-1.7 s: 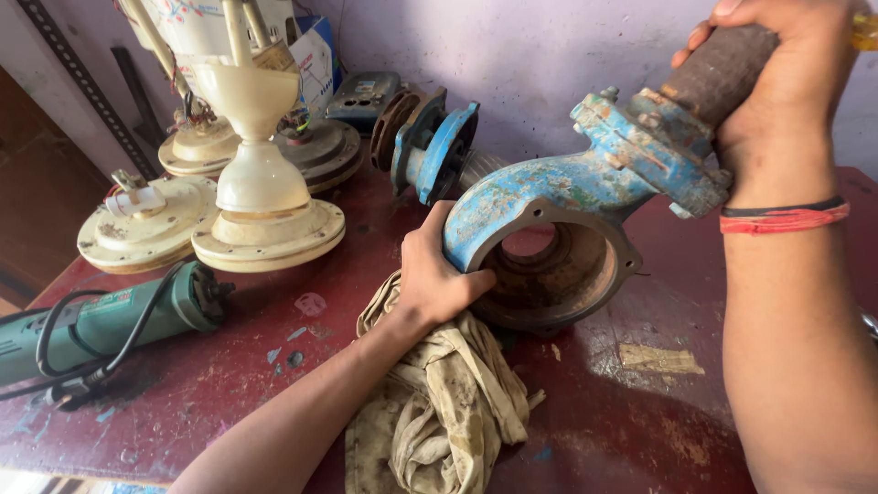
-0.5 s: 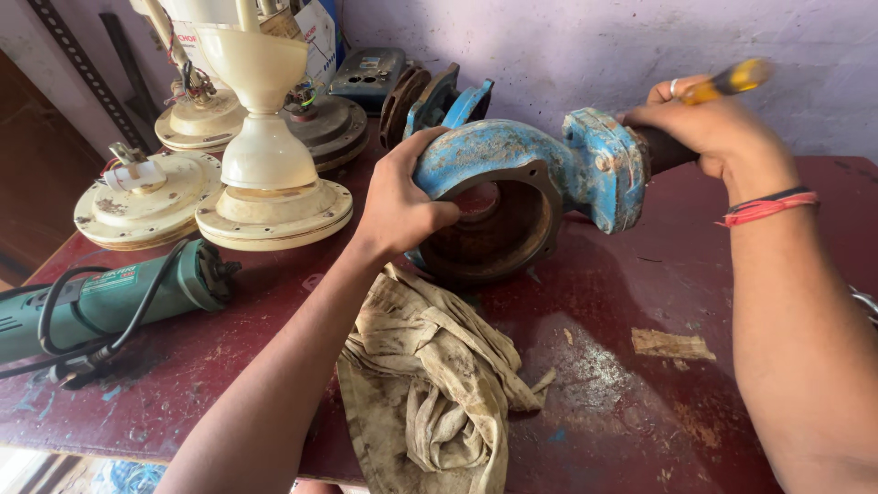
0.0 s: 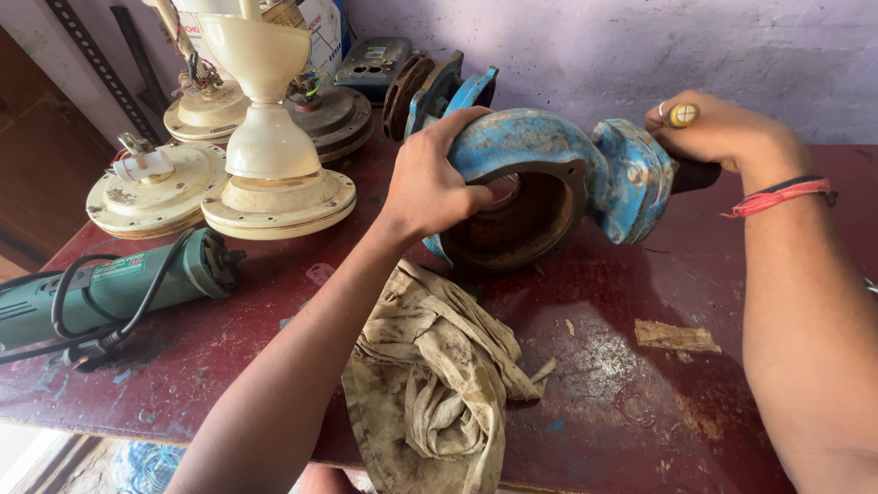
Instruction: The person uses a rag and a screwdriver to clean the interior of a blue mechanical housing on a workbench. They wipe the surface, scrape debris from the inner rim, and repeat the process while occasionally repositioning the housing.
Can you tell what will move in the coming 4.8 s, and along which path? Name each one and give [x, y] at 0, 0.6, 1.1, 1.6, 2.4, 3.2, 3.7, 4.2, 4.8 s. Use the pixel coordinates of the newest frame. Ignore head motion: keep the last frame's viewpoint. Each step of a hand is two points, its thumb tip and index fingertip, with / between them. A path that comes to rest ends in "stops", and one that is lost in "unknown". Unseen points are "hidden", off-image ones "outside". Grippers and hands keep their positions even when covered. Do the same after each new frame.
blue rusty pump housing: [549, 172] [556, 168] [571, 174] [562, 177] stops
yellow-handled screwdriver: [679, 117] [661, 135] [840, 16] [665, 278] [606, 286] [605, 284] [614, 295] [607, 289] [607, 280]
left hand: [495, 194]/[489, 115] [492, 178]/[498, 103] [514, 172]/[540, 100] [537, 176]/[530, 100] [520, 95]/[530, 112] [518, 95]/[532, 108] [523, 98]/[533, 114] [526, 98]/[530, 125] [521, 95]/[529, 122]
right hand: [649, 129]/[656, 149] [661, 145]/[661, 155] outside/[720, 29] [594, 190]/[589, 194] [526, 259]/[532, 251] [527, 262]/[534, 259] [526, 263]/[535, 259] [526, 264]/[533, 262] [520, 259]/[527, 260]

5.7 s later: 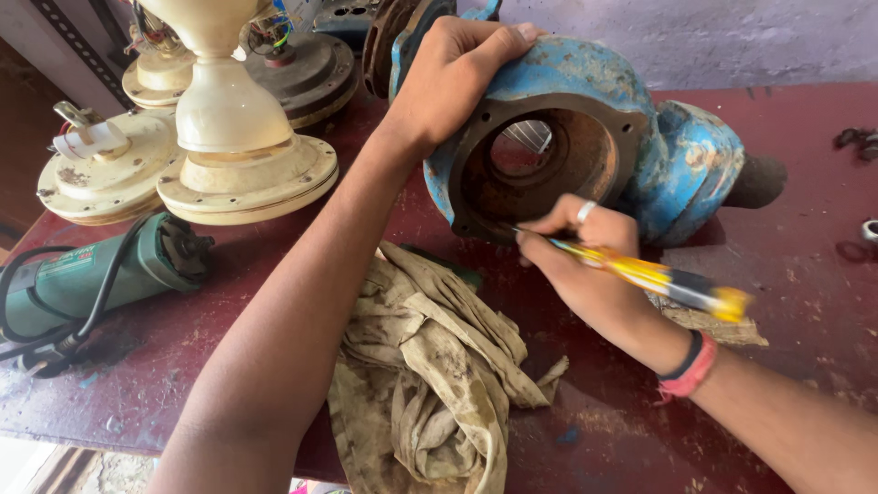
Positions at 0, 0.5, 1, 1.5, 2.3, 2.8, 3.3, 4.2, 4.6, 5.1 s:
yellow-handled screwdriver: [630, 269] [636, 281] [621, 262] [622, 272] [646, 265] [636, 267] [640, 266] [590, 279] [637, 280] [627, 271]
right hand: [525, 240]/[534, 242] [524, 241]/[532, 244] [521, 241]/[528, 245] [513, 256]/[519, 261] [532, 242]/[540, 245] [529, 241]/[540, 243] [526, 243]/[539, 245] [488, 276]/[497, 276] [530, 251]/[538, 250] [519, 239]/[530, 240]

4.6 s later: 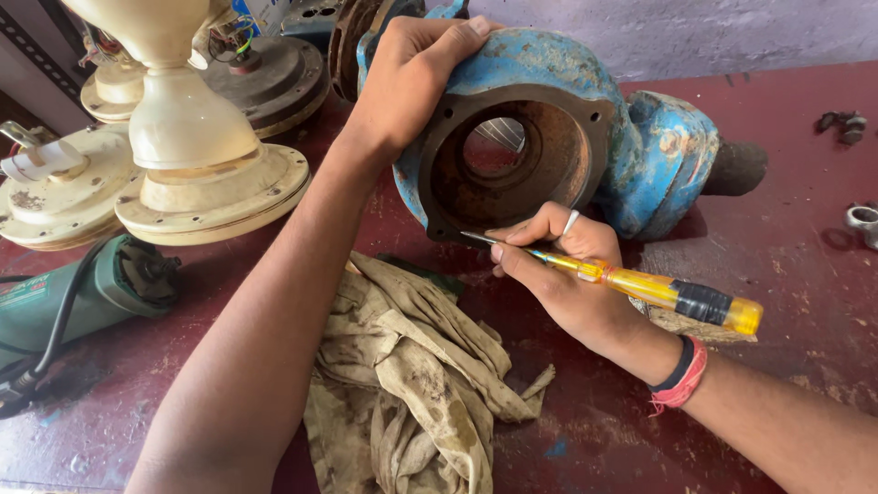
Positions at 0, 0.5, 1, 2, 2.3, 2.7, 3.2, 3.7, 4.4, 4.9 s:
yellow-handled screwdriver: [613, 277] [602, 269] [610, 272] [608, 274] [597, 271] [604, 275] [605, 262] [590, 263] [606, 266] [633, 278]
left hand: [478, 19]/[496, 57] [484, 30]/[492, 74] [484, 25]/[511, 46] [485, 20]/[510, 46] [491, 21]/[514, 48] [491, 25]/[500, 68] [486, 18]/[514, 39] [494, 27]/[487, 79] [485, 22]/[480, 76] [488, 30]/[503, 65]
right hand: [504, 251]/[512, 250] [492, 240]/[503, 241] [494, 244]/[505, 246] [488, 234]/[498, 238] [481, 233]/[490, 236] [484, 233]/[496, 238] [491, 234]/[503, 237] [485, 235]/[496, 238] [502, 244]/[511, 247] [505, 242]/[518, 247]

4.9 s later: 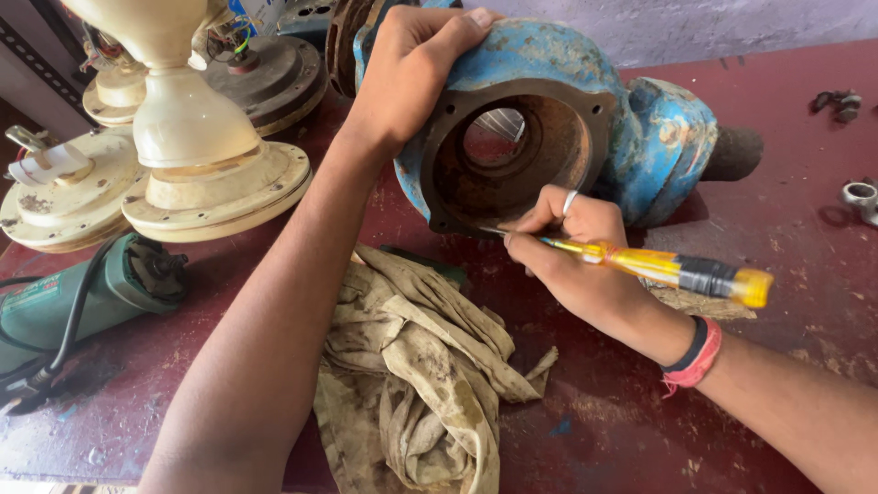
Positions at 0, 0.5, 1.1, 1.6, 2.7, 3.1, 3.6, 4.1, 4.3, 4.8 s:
yellow-handled screwdriver: [626, 258] [609, 235] [622, 243] [647, 245] [633, 241] [601, 271] [659, 212] [649, 237] [638, 232] [656, 217]
left hand: [475, 14]/[491, 50] [471, 8]/[482, 50] [475, 9]/[475, 60] [471, 11]/[483, 54] [473, 10]/[489, 48] [469, 13]/[485, 52] [468, 12]/[489, 44] [471, 8]/[478, 62] stops
right hand: [499, 227]/[511, 231] [506, 228]/[514, 231] [509, 228]/[521, 232] [513, 228]/[528, 231] [518, 232]/[530, 235] [497, 263]/[511, 260] [529, 230]/[533, 229] [541, 230]/[546, 237] [528, 225]/[530, 237] [534, 237]/[540, 236]

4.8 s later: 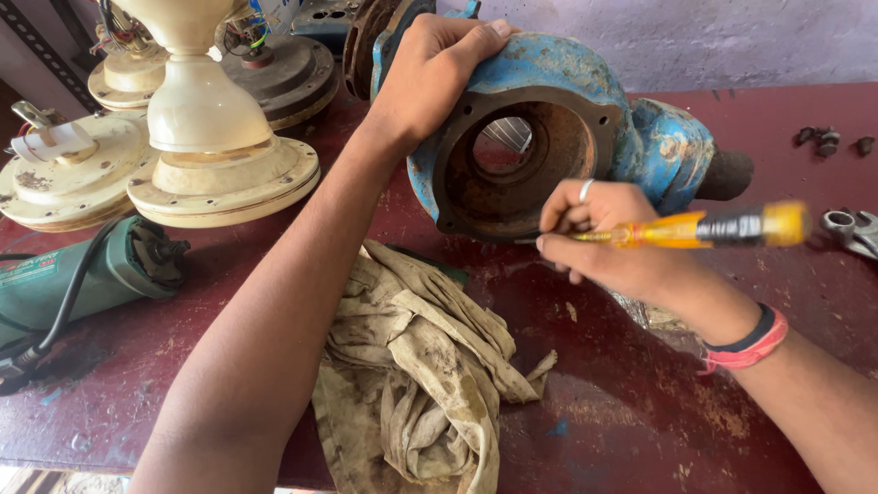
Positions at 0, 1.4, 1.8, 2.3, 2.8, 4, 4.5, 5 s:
yellow-handled screwdriver: [658, 233] [646, 239] [651, 239] [620, 252] [623, 248] [622, 242] [639, 241] [641, 245]
left hand: [498, 26]/[501, 70] [510, 39]/[520, 21] stops
right hand: [540, 246]/[546, 245] [547, 232]/[547, 234] [539, 236]/[539, 239] [534, 242]/[529, 228] [538, 244]/[527, 234] [537, 239]/[535, 235] [538, 239]/[532, 238] [535, 245]/[530, 244]

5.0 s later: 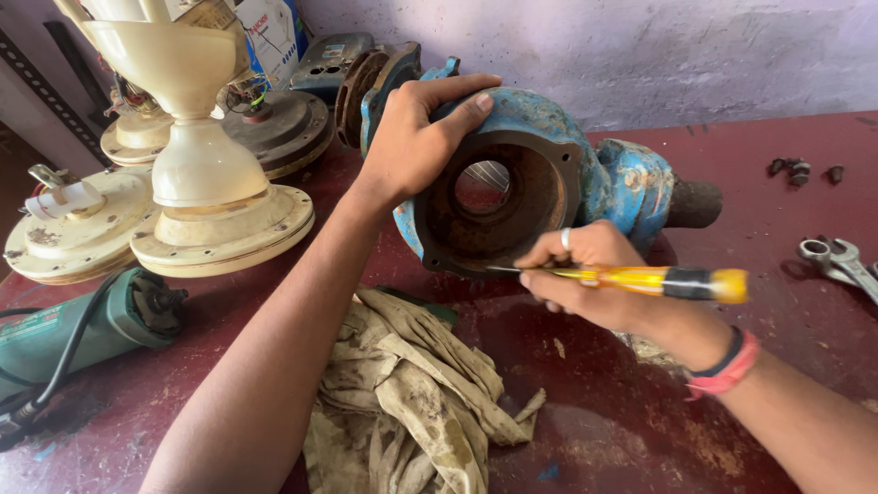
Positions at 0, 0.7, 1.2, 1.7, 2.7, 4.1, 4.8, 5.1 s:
yellow-handled screwdriver: [623, 277] [623, 265] [626, 264] [656, 250] [642, 268] [595, 269] [628, 249] [615, 258]
right hand: [523, 280]/[518, 279] [527, 273]/[521, 273] [520, 285]/[516, 284] [549, 267]/[546, 258] [543, 276]/[543, 272] [523, 263]/[529, 275] [529, 262]/[534, 277] [522, 263]/[526, 278]

